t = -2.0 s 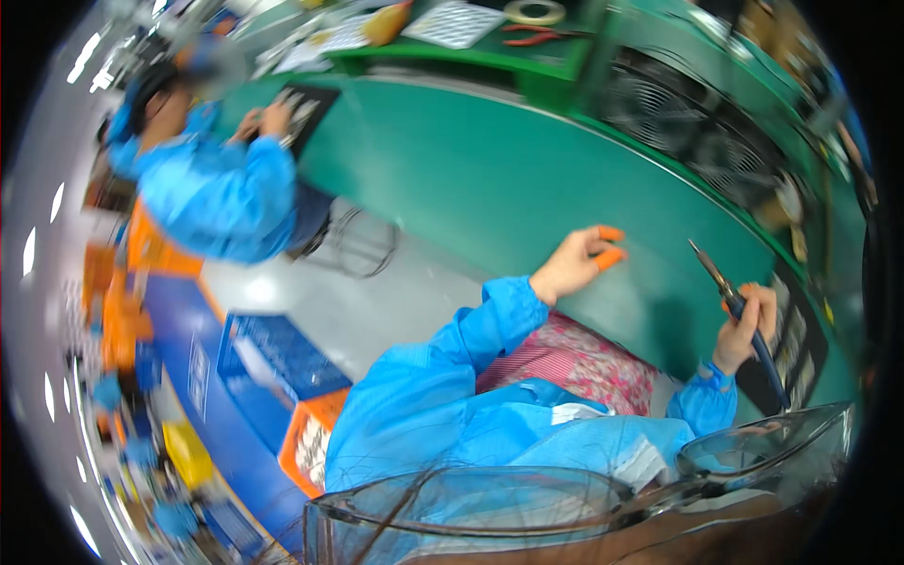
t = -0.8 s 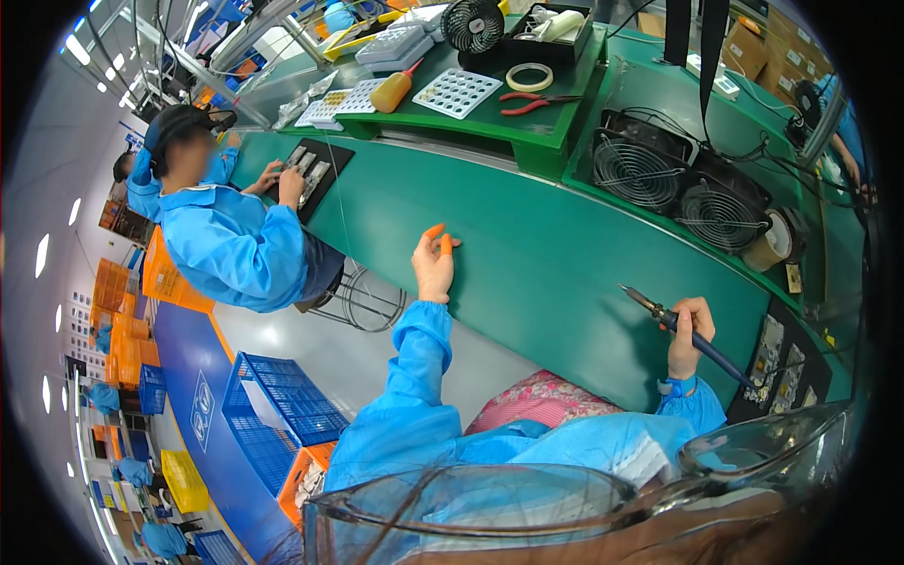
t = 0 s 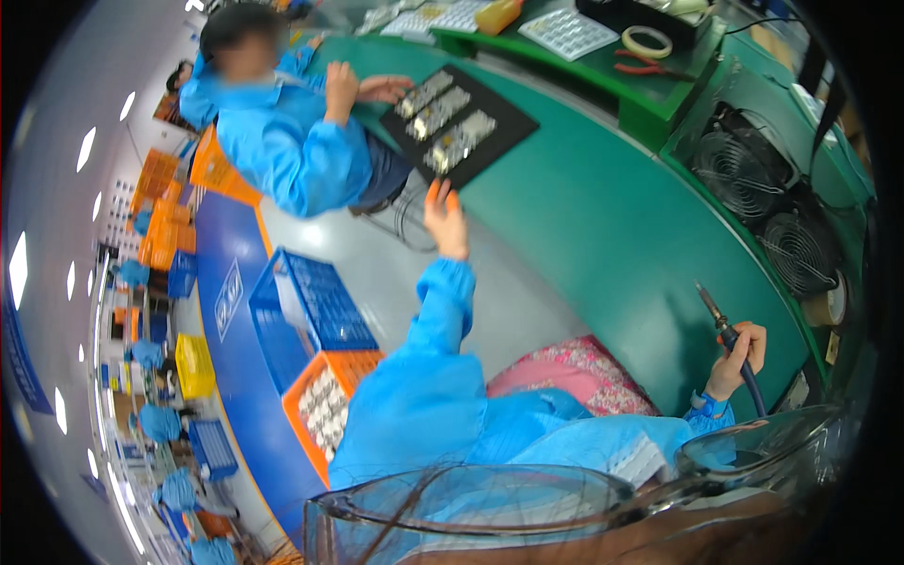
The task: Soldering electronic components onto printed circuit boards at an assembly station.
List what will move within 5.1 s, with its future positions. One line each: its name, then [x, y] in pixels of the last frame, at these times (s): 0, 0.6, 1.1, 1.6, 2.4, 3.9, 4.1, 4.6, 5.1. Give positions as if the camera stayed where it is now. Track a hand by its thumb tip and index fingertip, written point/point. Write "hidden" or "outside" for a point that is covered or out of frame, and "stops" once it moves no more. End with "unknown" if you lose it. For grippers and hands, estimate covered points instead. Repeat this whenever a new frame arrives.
blue-handled soldering iron: [733, 345] [731, 339] [732, 341] [744, 354] [726, 398] [715, 403] stops
black mat with three circuit boards: [456, 127] [484, 156] [482, 159] [613, 250] [677, 281] [641, 277] stops
thin solder wire: [422, 138] [420, 155] [422, 161] [488, 142] hidden [580, 318] [579, 319] [576, 308] [577, 312]
left hand: [453, 194]/[439, 181] [459, 239]/[447, 238] [476, 237]/[487, 236] [640, 357]/[645, 371] [635, 335]/[644, 332] [650, 352]/[667, 336] [649, 351]/[666, 335] [630, 343]/[643, 338] [638, 344]/[647, 338]
right hand: [750, 333]/[741, 333] [745, 328]/[737, 331] [746, 330]/[737, 334] [761, 348]/[749, 349] [731, 374]/[726, 375] [715, 383]/[714, 387] [717, 385]/[716, 388] [720, 386]/[717, 388] [710, 383]/[710, 385]

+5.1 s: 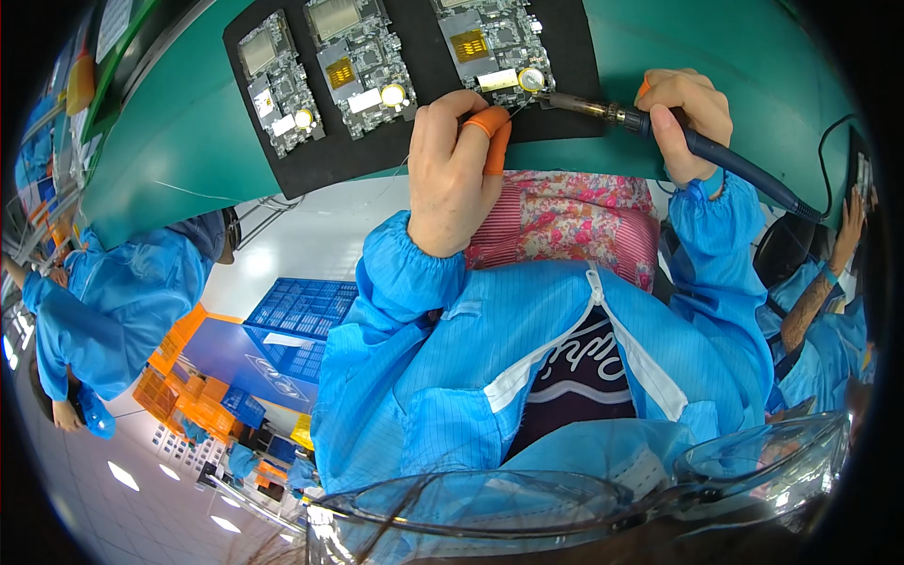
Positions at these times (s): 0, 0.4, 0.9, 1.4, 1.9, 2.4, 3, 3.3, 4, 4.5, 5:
blue-handled soldering iron: [678, 133] [676, 132] [675, 119] [618, 106] [554, 98] [553, 101] [554, 105] [540, 107] [542, 109] [452, 87] [425, 90]
black mat with three circuit boards: [401, 66] [401, 66] [388, 64] [385, 63] [385, 63] [385, 63] [385, 63] [385, 63] [385, 63] [361, 71] [345, 77]
thin solder wire: [377, 191] [385, 193] [261, 210] [250, 253] [252, 245] [247, 245] [245, 252] [244, 248] [240, 239] [194, 231] [219, 257]
left hand: [496, 129]/[498, 116] [516, 118]/[519, 104] [374, 133]/[369, 124] [390, 143]/[370, 143] [397, 142]/[382, 137] [405, 129]/[392, 126] [382, 150]/[370, 145] unknown
right hand: [651, 108]/[654, 107] [650, 107]/[655, 108] [661, 91]/[655, 90] unknown

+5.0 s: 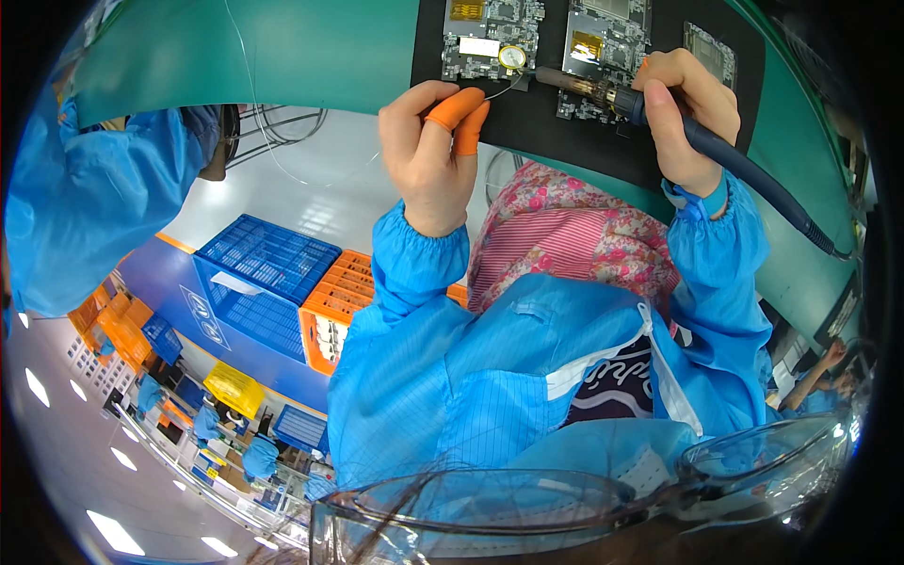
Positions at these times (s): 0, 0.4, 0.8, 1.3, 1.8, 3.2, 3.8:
blue-handled soldering iron: [687, 134] [668, 121] [666, 120] [665, 119] [667, 121] [662, 120] [686, 122]
thin solder wire: [275, 160] [280, 163] [281, 156] [278, 151] [278, 147] [273, 123] [274, 126]
left hand: [480, 108]/[470, 95] [485, 103]/[475, 89] [494, 100]/[484, 84] [500, 96]/[494, 74] [497, 98]/[495, 78] [484, 94]/[481, 79] [494, 105]/[492, 68]

